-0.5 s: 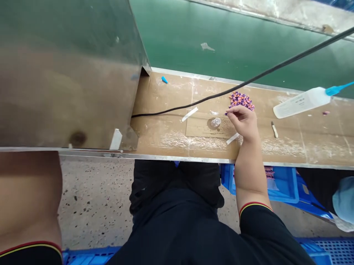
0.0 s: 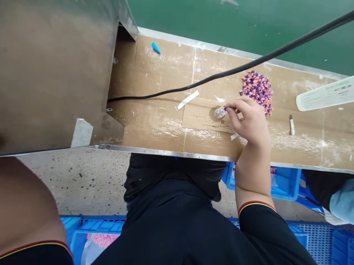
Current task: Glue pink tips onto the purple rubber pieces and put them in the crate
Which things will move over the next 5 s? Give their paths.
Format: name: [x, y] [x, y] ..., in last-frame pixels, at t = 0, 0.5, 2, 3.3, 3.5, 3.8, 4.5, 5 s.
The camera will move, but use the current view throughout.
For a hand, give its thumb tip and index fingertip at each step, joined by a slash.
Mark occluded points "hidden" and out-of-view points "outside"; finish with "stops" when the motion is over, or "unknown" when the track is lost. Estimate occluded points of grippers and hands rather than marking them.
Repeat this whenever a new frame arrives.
purple rubber piece: [225, 109] [226, 108] [225, 106] [213, 108] [210, 107] [210, 106] [210, 108] [213, 108]
pink tip: hidden hidden [209, 106] [206, 99] [205, 99] [206, 101] [209, 105] [211, 105]
right hand: [228, 110]/[222, 110] [230, 108]/[224, 108] [226, 106]/[223, 103] [211, 112]/[212, 107] [207, 113]/[208, 104] [207, 111]/[208, 105] [207, 110]/[209, 111] [211, 111]/[213, 110]

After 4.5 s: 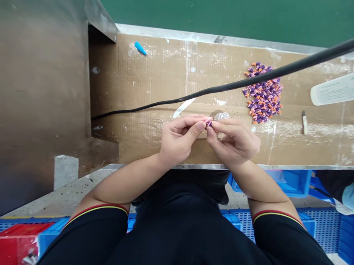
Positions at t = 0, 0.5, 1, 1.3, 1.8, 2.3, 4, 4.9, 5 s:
purple rubber piece: [210, 124] [213, 126] [213, 125] [214, 125] [215, 127] [221, 126] hidden hidden hidden
pink tip: [207, 121] [211, 123] [211, 123] [211, 123] [212, 125] [218, 125] hidden hidden hidden
left hand: [209, 124]/[210, 124] [206, 132]/[216, 124] [205, 133]/[215, 123] [205, 134]/[216, 125] [204, 136]/[214, 126] [201, 125]/[205, 121] [196, 121]/[197, 115] [192, 120]/[191, 111] [192, 120]/[191, 111]
right hand: [206, 126]/[209, 128] [211, 127]/[212, 129] [211, 126]/[212, 127] [212, 128]/[213, 129] [211, 130]/[214, 128] [226, 123]/[220, 126] unknown

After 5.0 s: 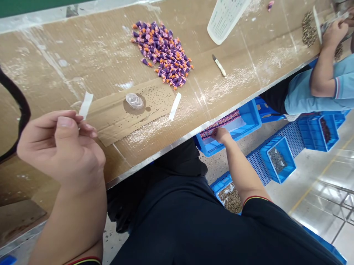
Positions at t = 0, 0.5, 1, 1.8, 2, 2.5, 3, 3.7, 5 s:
right hand: [209, 137]/[212, 136] [210, 138]/[213, 137] [209, 138]/[212, 136] [207, 134]/[205, 131] [206, 133]/[205, 132] [207, 133]/[206, 133] [208, 133]/[206, 134] [207, 133]/[206, 133] [208, 142]/[211, 141]

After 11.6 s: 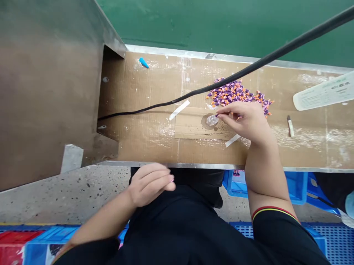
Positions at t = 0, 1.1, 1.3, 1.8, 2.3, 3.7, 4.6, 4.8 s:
purple rubber piece: [217, 115] [223, 111] [223, 112] [225, 106] [203, 118] [200, 117] [203, 116] [203, 116]
left hand: [173, 183]/[168, 181] [201, 120]/[202, 118] [202, 121]/[203, 118] [201, 120]/[201, 113] [203, 118]/[201, 112] [197, 118]/[199, 119] [197, 125]/[201, 116] [198, 126]/[202, 116]
right hand: [220, 114]/[215, 116] [225, 110]/[220, 111] [227, 112]/[222, 113] [228, 105]/[223, 107] [205, 120]/[202, 120] [200, 121]/[199, 120] stops

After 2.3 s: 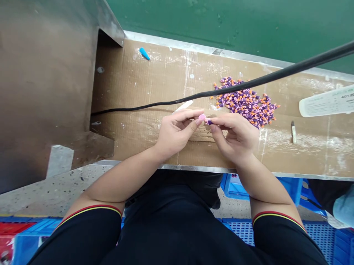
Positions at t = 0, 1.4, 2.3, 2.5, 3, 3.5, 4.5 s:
purple rubber piece: [209, 122] [206, 121] [210, 121] [209, 120] [206, 130] [206, 132] [237, 157]
pink tip: [202, 118] [203, 118] [207, 118] [207, 118] [204, 133] [204, 136] [235, 158]
left hand: [209, 122]/[207, 114] [203, 122]/[204, 122] [202, 130]/[208, 120] [203, 130]/[209, 120] [207, 139]/[203, 132] [208, 144]/[202, 135] [211, 156]/[207, 148]
right hand: [211, 124]/[208, 125] [206, 124]/[204, 124] [207, 124]/[207, 125] [207, 125]/[206, 124] [210, 129]/[204, 133] [208, 132]/[203, 133] [237, 160]/[232, 152]

